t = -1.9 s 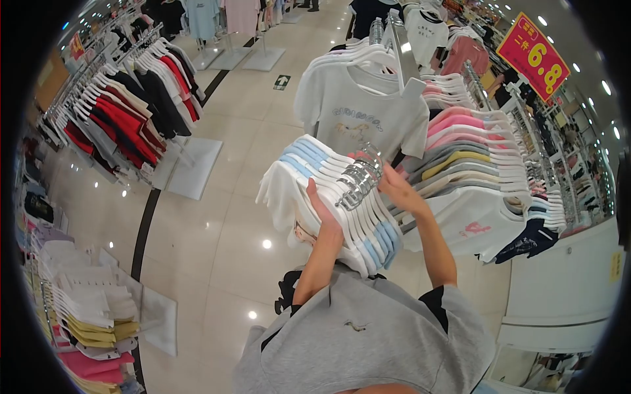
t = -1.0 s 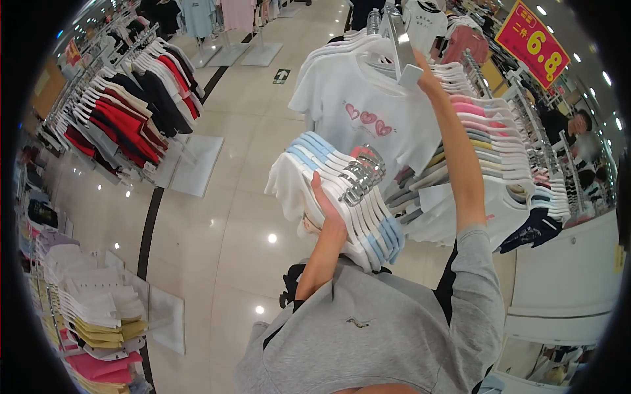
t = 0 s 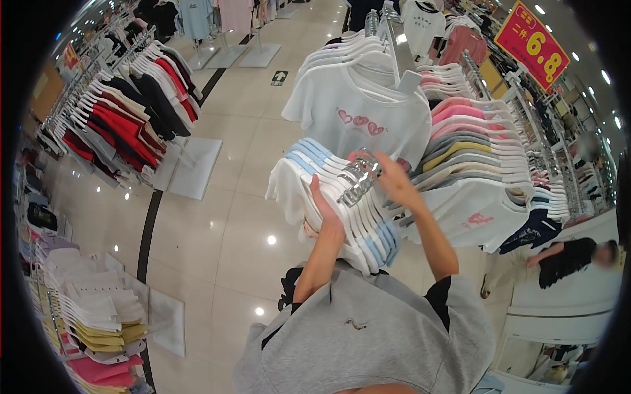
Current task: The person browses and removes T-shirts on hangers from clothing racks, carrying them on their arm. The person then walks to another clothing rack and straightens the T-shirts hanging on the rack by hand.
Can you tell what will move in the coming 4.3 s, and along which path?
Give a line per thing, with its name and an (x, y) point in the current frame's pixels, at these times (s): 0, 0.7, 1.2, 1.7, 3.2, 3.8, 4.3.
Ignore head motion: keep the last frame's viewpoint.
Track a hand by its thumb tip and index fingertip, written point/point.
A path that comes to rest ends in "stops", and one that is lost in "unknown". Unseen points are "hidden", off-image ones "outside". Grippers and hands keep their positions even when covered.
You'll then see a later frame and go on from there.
bunch of white and blue T-shirts on hangers: (335, 202) (333, 205) (331, 207) (330, 205) (320, 207) stops
light blue T-shirt with dark print: hidden (391, 158) (355, 121) (292, 99) (292, 99) (292, 99) hidden
light blue T-shirt with dark print: hidden hidden hidden hidden hidden (374, 161) (351, 139)
right hand: (374, 163)/(368, 156) (422, 94)/(422, 85) (384, 68)/(384, 62) (366, 188)/(362, 179) (359, 198)/(354, 185) (430, 106)/(428, 102) (383, 87)/(385, 82)

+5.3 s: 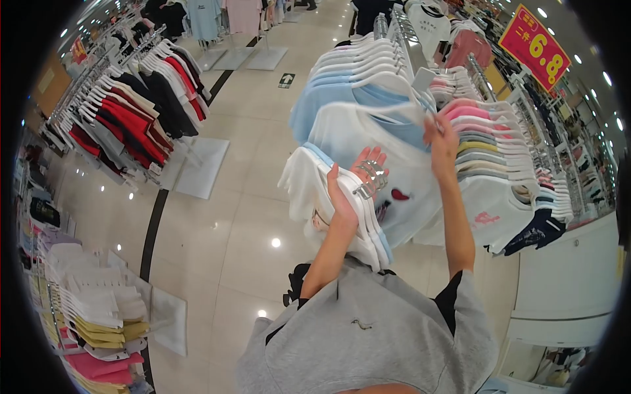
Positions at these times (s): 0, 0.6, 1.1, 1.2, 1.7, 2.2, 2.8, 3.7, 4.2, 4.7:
white T-shirt with dark red heart: (385, 172) (370, 142) (371, 143) (371, 143) (371, 143) (371, 143) (371, 143) hidden hidden hidden
light blue T-shirt with arched lettering: hidden hidden hidden hidden (396, 167) (368, 147) (305, 117) stops
white T-shirt with AWE lettering: hidden hidden hidden hidden hidden hidden hidden (396, 165) (374, 159) (326, 113)
cream T-shirt with cartoon print: hidden hidden hidden hidden hidden hidden hidden (341, 194) (332, 195) (328, 197)
left hand: (335, 163)/(368, 148) (341, 167)/(370, 154) (341, 165)/(368, 153) (345, 164)/(371, 154) (346, 165)/(375, 153) (342, 166)/(367, 157) (339, 165)/(363, 157) (357, 167)/(379, 165) (350, 164)/(371, 164) (347, 165)/(364, 166)
right hand: (427, 120)/(426, 116) (401, 92)/(399, 91) (377, 202)/(373, 194) (378, 200)/(374, 193) (437, 110)/(430, 107) (410, 99)/(407, 93) (394, 172)/(394, 159) (439, 109)/(433, 109) (410, 108)/(405, 105) (410, 145)/(415, 132)

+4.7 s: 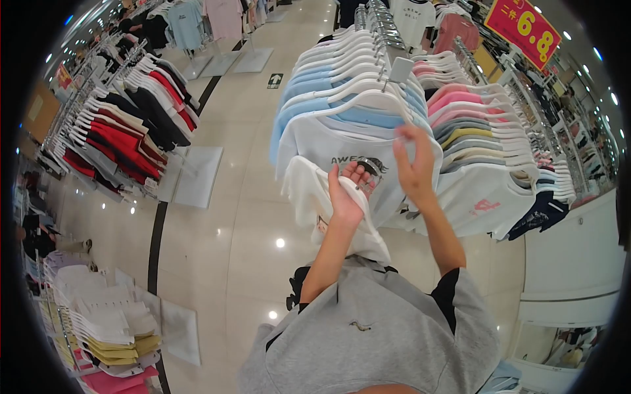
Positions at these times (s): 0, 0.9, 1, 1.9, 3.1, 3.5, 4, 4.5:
cream T-shirt with cartoon print: (317, 201) (342, 173) (340, 174) (351, 177) hidden hidden hidden hidden
left hand: (335, 165)/(353, 165) (347, 170)/(366, 166) (346, 171)/(365, 167) (272, 252)/(275, 251) outside outside outside outside
right hand: (397, 140)/(402, 126) (389, 115)/(392, 119) (390, 116)/(393, 120) (373, 248)/(375, 246) outside outside outside outside

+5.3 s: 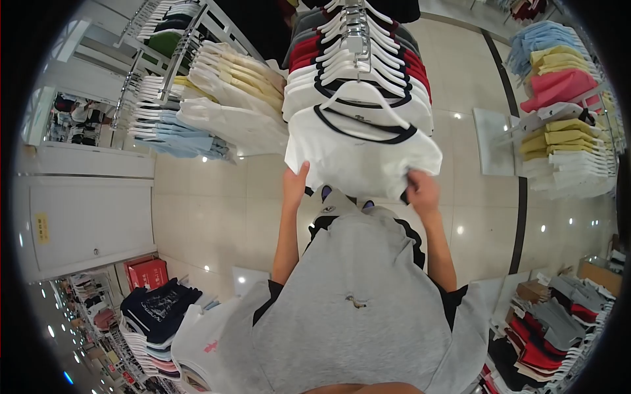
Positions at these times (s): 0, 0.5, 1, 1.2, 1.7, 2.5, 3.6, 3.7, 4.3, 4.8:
white T-shirt with black trim and small logo: (361, 156) (362, 141) (370, 141) (371, 135) (360, 119) (350, 109) (356, 112) (357, 112) (351, 124) (352, 134)
white T-shirt with black trim: (355, 89) (355, 89) (355, 89) (355, 89) (355, 89) (343, 92) (352, 95) (353, 93) (349, 101) (349, 110)
left hand: (307, 163)/(301, 157) (334, 153)/(327, 153) (325, 150)/(323, 155) (341, 168)/(335, 172) (299, 168)/(295, 168) (294, 108)/(293, 100) (313, 133)/(311, 125) (309, 129)/(309, 125) (289, 122)/(298, 121) (296, 129)/(304, 135)
right hand: (410, 178)/(412, 173) (412, 174)/(416, 172) (420, 177)/(423, 178) (418, 177)/(421, 178) (458, 110)/(456, 103) (430, 111)/(431, 108) (415, 107)/(423, 98) (412, 110)/(414, 103) (405, 130)/(421, 111) (412, 132)/(414, 124)

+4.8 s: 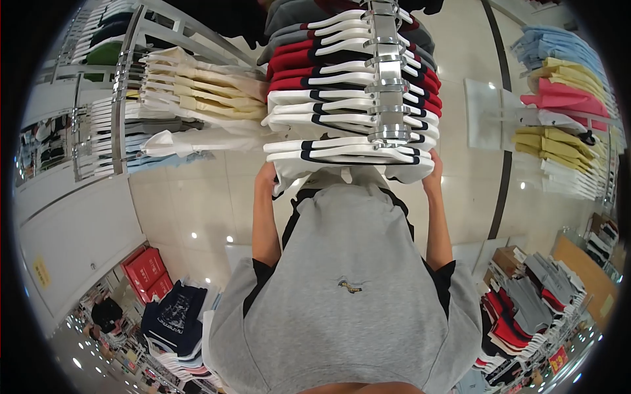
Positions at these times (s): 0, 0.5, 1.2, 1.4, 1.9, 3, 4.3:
white T-shirt with black trim and small logo: (351, 167) (351, 175) (366, 180) (365, 181) (360, 188) (364, 188) (362, 183)
white T-shirt with black trim: (351, 148) (353, 151) (356, 146) (354, 143) (353, 133) (360, 139) (352, 127)
white T-shirt with black trim: (349, 120) (349, 120) (349, 120) (349, 120) (349, 119) (357, 131) (347, 115)
left hand: (283, 151)/(292, 151) (294, 151)/(302, 145) (275, 170)/(283, 163) (267, 164)/(285, 153) (294, 133)/(282, 114) (299, 163)/(299, 150) (271, 137)/(277, 133)
right hand: (415, 157)/(418, 145) (411, 186)/(414, 172) (429, 180)/(421, 174) (439, 158)/(427, 151) (429, 151)/(436, 136) (451, 152)/(449, 147) (418, 158)/(416, 147)

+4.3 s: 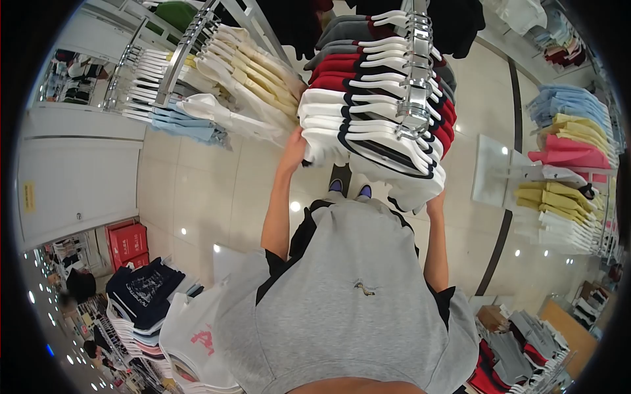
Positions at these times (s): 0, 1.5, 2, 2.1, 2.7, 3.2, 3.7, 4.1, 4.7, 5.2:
red T-shirt with black trim: (327, 85) (327, 85) (327, 85) (327, 85) (327, 85) (327, 85) (327, 85) (327, 85) (339, 99) (338, 101)
left hand: (303, 129)/(308, 129) (317, 116)/(319, 115) (335, 110)/(332, 96) (335, 108)/(332, 95) (342, 111)/(343, 100) (346, 109)/(343, 103) (343, 112)/(344, 102) (341, 115)/(345, 99) (349, 102)/(338, 77) (351, 103)/(341, 92)
right hand: (427, 180)/(427, 171) (457, 158)/(450, 157) (445, 146)/(442, 152) (443, 144)/(439, 147) (434, 149)/(432, 131) (435, 155)/(437, 128) (440, 154)/(439, 129) (437, 151)/(435, 136) (438, 152)/(442, 125) (438, 151)/(444, 122)

